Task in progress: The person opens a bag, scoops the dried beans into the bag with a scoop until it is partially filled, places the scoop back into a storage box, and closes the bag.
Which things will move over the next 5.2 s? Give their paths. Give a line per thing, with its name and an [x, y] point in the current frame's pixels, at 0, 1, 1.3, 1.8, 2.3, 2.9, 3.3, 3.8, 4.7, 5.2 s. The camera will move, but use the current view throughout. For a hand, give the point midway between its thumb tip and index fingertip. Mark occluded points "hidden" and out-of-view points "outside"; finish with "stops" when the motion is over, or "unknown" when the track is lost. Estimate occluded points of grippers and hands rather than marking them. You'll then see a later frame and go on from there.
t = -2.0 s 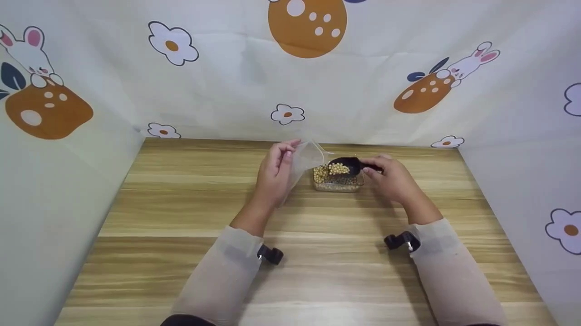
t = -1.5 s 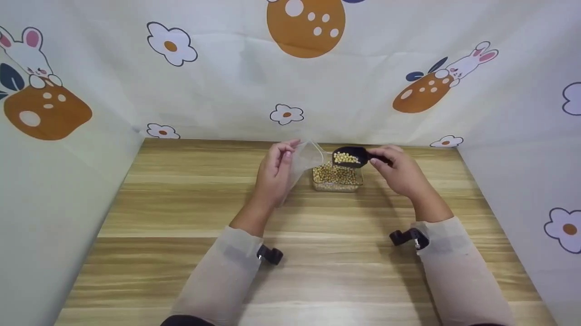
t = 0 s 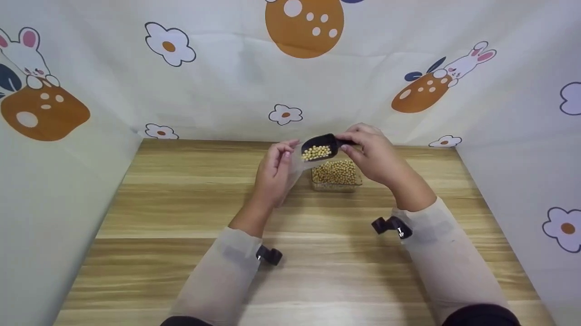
black plastic scoop: [321, 148] [326, 144] [338, 143] [351, 147] [353, 157] [350, 161] [347, 164] [343, 166] [339, 167] [336, 167]
right hand: [335, 146] [339, 142] [352, 142] [365, 147] [366, 157] [362, 160] [357, 163] [353, 165] [345, 167] [340, 169]

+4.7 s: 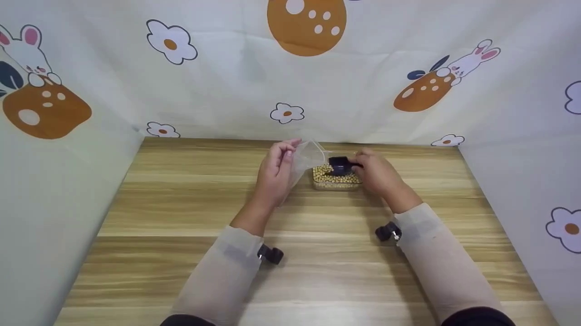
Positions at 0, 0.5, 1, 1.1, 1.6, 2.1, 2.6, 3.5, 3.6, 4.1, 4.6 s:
black plastic scoop: [340, 166] [337, 166] [337, 166] [337, 166] [341, 164] [346, 161] [350, 149] [328, 145] [327, 145] [319, 144] [322, 142]
right hand: [347, 166] [341, 168] [341, 166] [342, 167] [349, 165] [359, 163] [363, 152] [343, 144] [341, 144] [332, 141] [335, 140]

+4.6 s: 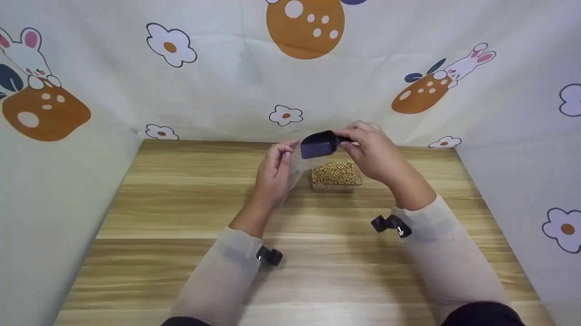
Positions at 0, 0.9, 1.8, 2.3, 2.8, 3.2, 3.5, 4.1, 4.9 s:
black plastic scoop: [320, 144] [352, 150] [351, 173] [348, 177] [342, 178] [337, 177] [337, 177] [338, 176] [347, 169]
right hand: [334, 142] [367, 150] [363, 171] [357, 175] [349, 179] [343, 180] [342, 180] [345, 177] [360, 172]

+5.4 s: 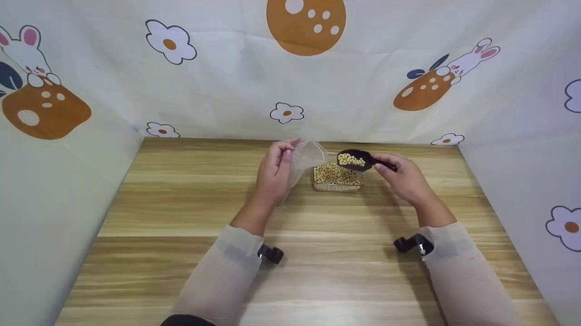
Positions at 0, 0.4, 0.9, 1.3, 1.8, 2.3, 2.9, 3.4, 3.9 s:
black plastic scoop: [357, 160] [357, 151] [346, 143] [331, 142] [321, 144] [321, 141] [340, 139] [354, 144] [352, 156]
right hand: [370, 163] [371, 154] [360, 145] [347, 141] [336, 140] [334, 138] [355, 139] [369, 144] [366, 156]

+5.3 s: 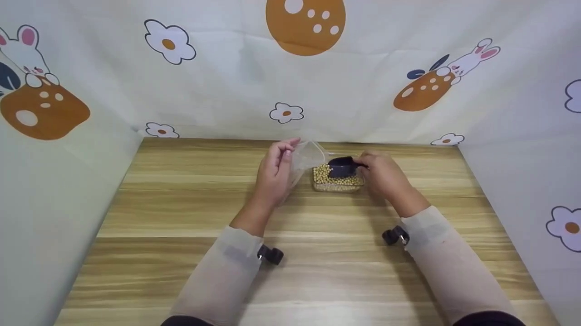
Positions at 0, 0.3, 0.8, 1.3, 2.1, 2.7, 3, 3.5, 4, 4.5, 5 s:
black plastic scoop: [343, 167] [340, 167] [337, 167] [338, 167] [347, 159] [349, 146] [345, 143] [329, 144] [321, 143] [324, 141] [350, 140]
right hand: [352, 167] [349, 166] [342, 167] [345, 166] [359, 163] [363, 150] [360, 146] [343, 143] [334, 140] [337, 138] [365, 140]

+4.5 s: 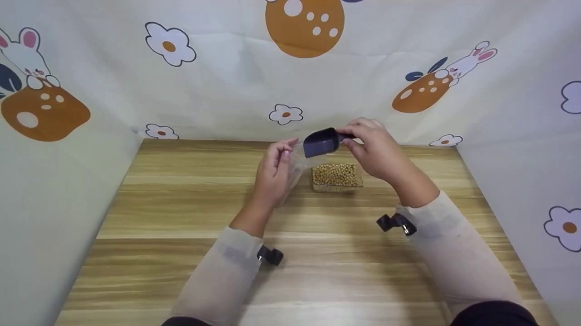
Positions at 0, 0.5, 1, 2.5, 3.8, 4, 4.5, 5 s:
black plastic scoop: [323, 142] [350, 142] [359, 154] [346, 176] [335, 176] [336, 176] [337, 174] [347, 165]
right hand: [336, 140] [364, 141] [372, 155] [355, 173] [341, 178] [343, 177] [349, 174] [360, 168]

